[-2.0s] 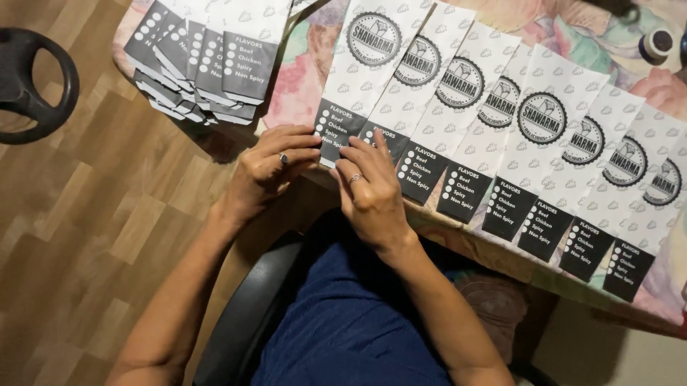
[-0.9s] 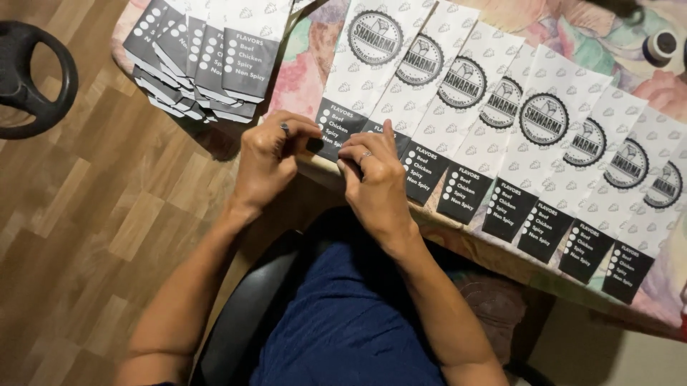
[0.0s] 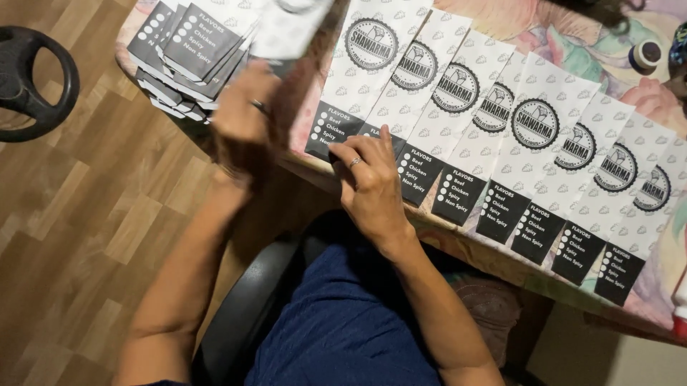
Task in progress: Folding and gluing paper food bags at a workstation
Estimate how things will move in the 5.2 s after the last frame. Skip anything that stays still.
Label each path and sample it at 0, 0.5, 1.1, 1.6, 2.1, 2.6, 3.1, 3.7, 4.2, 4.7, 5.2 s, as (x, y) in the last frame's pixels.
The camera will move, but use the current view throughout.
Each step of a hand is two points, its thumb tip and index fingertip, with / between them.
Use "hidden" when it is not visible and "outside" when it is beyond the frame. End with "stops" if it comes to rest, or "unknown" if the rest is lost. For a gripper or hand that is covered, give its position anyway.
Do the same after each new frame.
white glue bottle with red tip: (683, 292) (683, 292) (683, 292) (683, 292) (683, 292) (683, 292) (680, 285) (682, 319) (647, 320) (639, 321) (651, 328)
black and white shawarma paper bag: (284, 27) (316, 55) (311, 56) (309, 59) (314, 62) (342, 91) stops
left hand: (276, 87)/(280, 80) (296, 133)/(301, 125) (277, 145)/(283, 130) (275, 143)/(279, 138) (276, 131)/(277, 128) (307, 188)/(315, 150) (505, 229)/(513, 224) (596, 282)/(600, 279) (582, 295)/(602, 275) (577, 296)/(597, 273) (591, 281)/(600, 274)
right hand: (335, 163)/(333, 153) (337, 162)/(330, 151) (311, 161)/(304, 147) (286, 150)/(293, 148) (298, 151)/(302, 146) (353, 188)/(344, 163) outside (673, 319)/outside (638, 322)/(682, 332) (626, 319)/(668, 331) (643, 326)/(685, 345)

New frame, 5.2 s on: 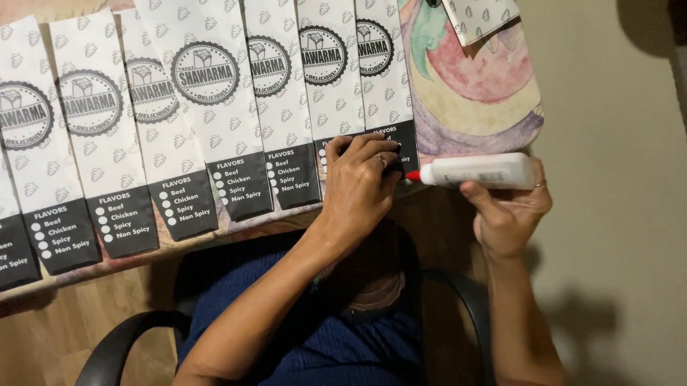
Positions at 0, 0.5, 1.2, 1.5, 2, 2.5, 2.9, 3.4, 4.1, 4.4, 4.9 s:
white glue bottle with red tip: (474, 172) (478, 171) (493, 167) (446, 170) (386, 181) (393, 183) (422, 182) (435, 178) (372, 192) (355, 194) (385, 190)
left hand: (396, 173)/(396, 163) (375, 167)/(397, 165) (358, 166)/(369, 157) (350, 190)/(343, 181) (341, 204)/(340, 179) (348, 202)/(343, 181) (346, 185)/(343, 182) (340, 192)/(344, 183) (297, 209)/(294, 193) (296, 218)/(292, 194) (297, 205)/(292, 194)
right hand: (460, 180)/(499, 171) (461, 181)/(499, 169) (489, 177)/(521, 163) (440, 184)/(480, 162) (368, 194)/(403, 172) (378, 194)/(412, 172) (406, 189)/(446, 167) (431, 186)/(468, 169) (374, 196)/(408, 178) (355, 205)/(385, 184) (382, 201)/(419, 179)

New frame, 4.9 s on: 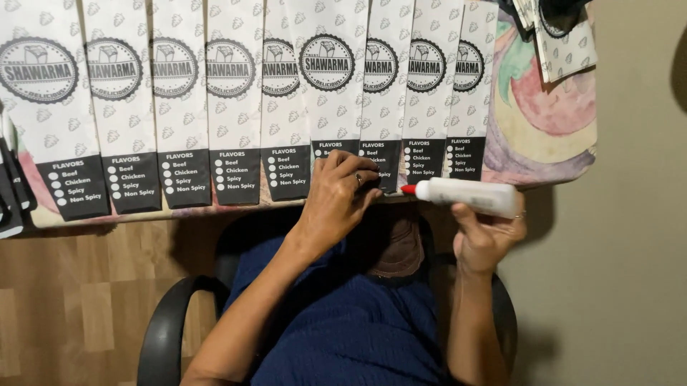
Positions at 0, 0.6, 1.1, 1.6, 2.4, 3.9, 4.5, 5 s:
white glue bottle with red tip: (465, 195) (438, 196) (469, 195) (399, 191) (401, 195) (345, 191) (323, 193) (371, 186)
left hand: (378, 192)/(377, 182) (368, 181)/(378, 182) (367, 183)/(376, 178) (331, 200)/(330, 179) (331, 193)/(330, 180) (276, 212)/(276, 187) (258, 194)/(277, 188) (234, 191)/(243, 184)
right hand: (449, 203)/(488, 191) (415, 203)/(452, 190) (460, 196)/(496, 180) (384, 202)/(416, 188) (377, 205)/(412, 190) (336, 202)/(362, 181) (307, 207)/(335, 185) (357, 196)/(392, 177)

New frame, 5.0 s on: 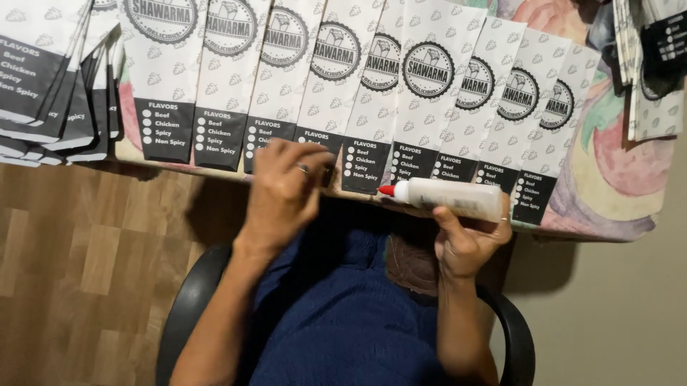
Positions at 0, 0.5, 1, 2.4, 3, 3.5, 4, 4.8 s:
white glue bottle with red tip: (448, 198) (360, 184) (377, 185) (321, 170) (342, 167) (301, 166) (320, 160) (278, 154)
left hand: (319, 171)/(332, 166) (297, 192)/(301, 165) (298, 183)/(300, 164) (249, 186)/(247, 165) (250, 175)/(245, 163) (231, 172)/(247, 166) (204, 166)/(195, 160) (204, 183)/(197, 160)
right hand: (431, 205)/(472, 195) (348, 196)/(378, 176) (365, 197)/(394, 176) (310, 184)/(339, 162) (332, 183)/(362, 162) (294, 180)/(322, 158) (309, 174)/(339, 154) (270, 168)/(291, 143)

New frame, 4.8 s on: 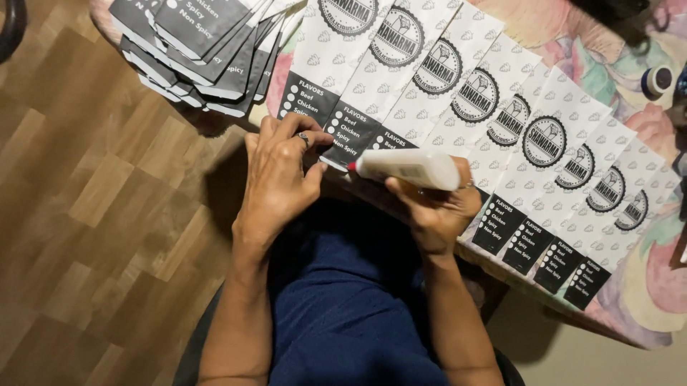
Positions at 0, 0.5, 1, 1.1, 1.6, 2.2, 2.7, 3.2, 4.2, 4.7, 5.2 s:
white glue bottle with red tip: (407, 168) (390, 163) (420, 174) (418, 170) (366, 136) (320, 123) (373, 138) (353, 136) (475, 167) (663, 260) outside
left hand: (324, 170)/(331, 148) (330, 152)/(331, 147) (293, 136)/(311, 131) (285, 131)/(293, 124) (287, 127)/(282, 121) (278, 146)/(275, 106) (282, 145)/(276, 106) (280, 134)/(274, 106) (264, 142)/(276, 118) (432, 222)/(424, 225) (618, 303)/(621, 302)
right hand: (391, 178)/(426, 164) (374, 173)/(411, 161) (403, 183)/(440, 172) (400, 179)/(440, 170) (353, 149)/(387, 135) (312, 140)/(336, 121) (360, 152)/(392, 136) (341, 152)/(372, 133) (486, 176)/(494, 164) (678, 258)/outside (616, 292)/(630, 292)

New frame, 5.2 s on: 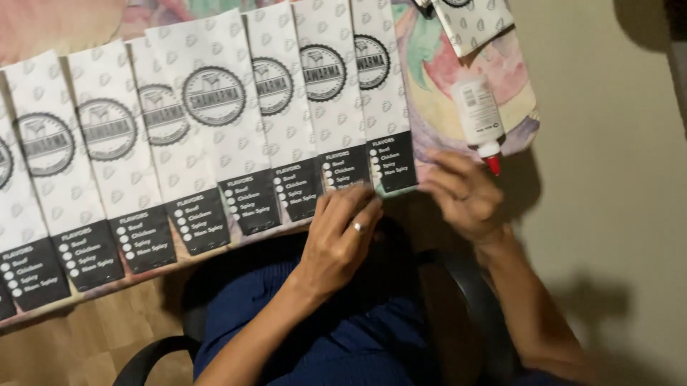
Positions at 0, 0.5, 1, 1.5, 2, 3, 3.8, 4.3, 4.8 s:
black and white shawarma paper bag: (380, 92) (396, 107) (398, 99) (397, 99) (394, 96) (392, 98) (398, 95) stops
left hand: (379, 207)/(379, 205) (404, 197)/(401, 186) (398, 187)/(392, 190) (391, 186)/(387, 186) (408, 187)/(390, 169) (386, 188)/(387, 171) (345, 201)/(342, 190) (342, 201)/(342, 201) (345, 194)/(338, 201)
right hand: (420, 178)/(423, 173) (421, 192)/(423, 185) (420, 179)/(420, 178) (411, 174)/(429, 174) (421, 167)/(425, 167) (417, 169)/(426, 164) (364, 198)/(364, 189) (379, 202)/(366, 200) (367, 190)/(372, 194)

